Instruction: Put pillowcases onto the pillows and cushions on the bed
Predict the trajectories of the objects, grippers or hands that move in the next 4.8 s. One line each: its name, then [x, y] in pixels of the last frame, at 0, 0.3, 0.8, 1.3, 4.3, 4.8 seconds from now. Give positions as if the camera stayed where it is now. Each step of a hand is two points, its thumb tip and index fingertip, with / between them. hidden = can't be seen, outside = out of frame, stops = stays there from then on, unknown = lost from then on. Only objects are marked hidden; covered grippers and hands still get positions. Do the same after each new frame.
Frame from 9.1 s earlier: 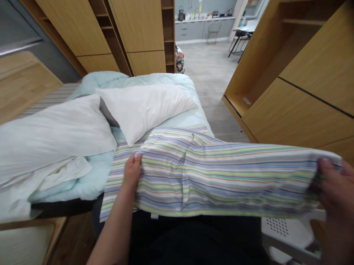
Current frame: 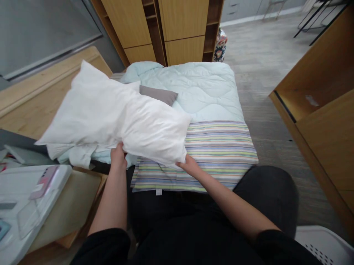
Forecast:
striped pillowcase: [202, 155] [202, 155] [205, 154] [209, 152] [221, 152] [225, 153]
white pillow: [119, 118] [128, 128] [130, 133] [127, 143] [146, 138] hidden
left hand: [123, 143]/[120, 141] [148, 160]/[145, 159] [139, 163]/[134, 156] [135, 168]/[134, 155] unknown
right hand: [176, 164]/[178, 154] [176, 174]/[174, 167] [180, 175]/[185, 173] [179, 174]/[183, 173] [192, 177]/[190, 177] [185, 184]/[185, 187]

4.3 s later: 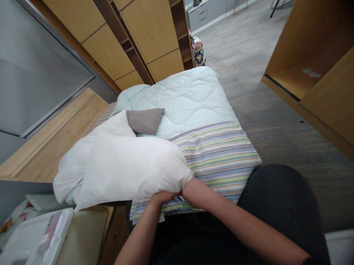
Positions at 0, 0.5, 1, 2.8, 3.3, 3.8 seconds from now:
striped pillowcase: [213, 163] [214, 166] [217, 163] [216, 158] [212, 154] [207, 163]
white pillow: [133, 168] hidden hidden hidden hidden [140, 168]
right hand: [187, 200]/[186, 200] [177, 212]/[179, 215] [180, 191]/[187, 187] [178, 180]/[176, 178] [179, 176]/[173, 172] [184, 177]/[179, 173]

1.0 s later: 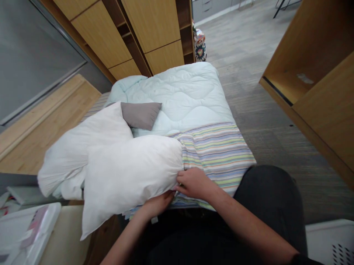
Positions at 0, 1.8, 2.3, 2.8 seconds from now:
striped pillowcase: [213, 162] [213, 157] [209, 153] [203, 161]
right hand: [175, 188]/[182, 184] [174, 178]/[171, 176] [175, 173]/[168, 170] [180, 174]/[175, 170]

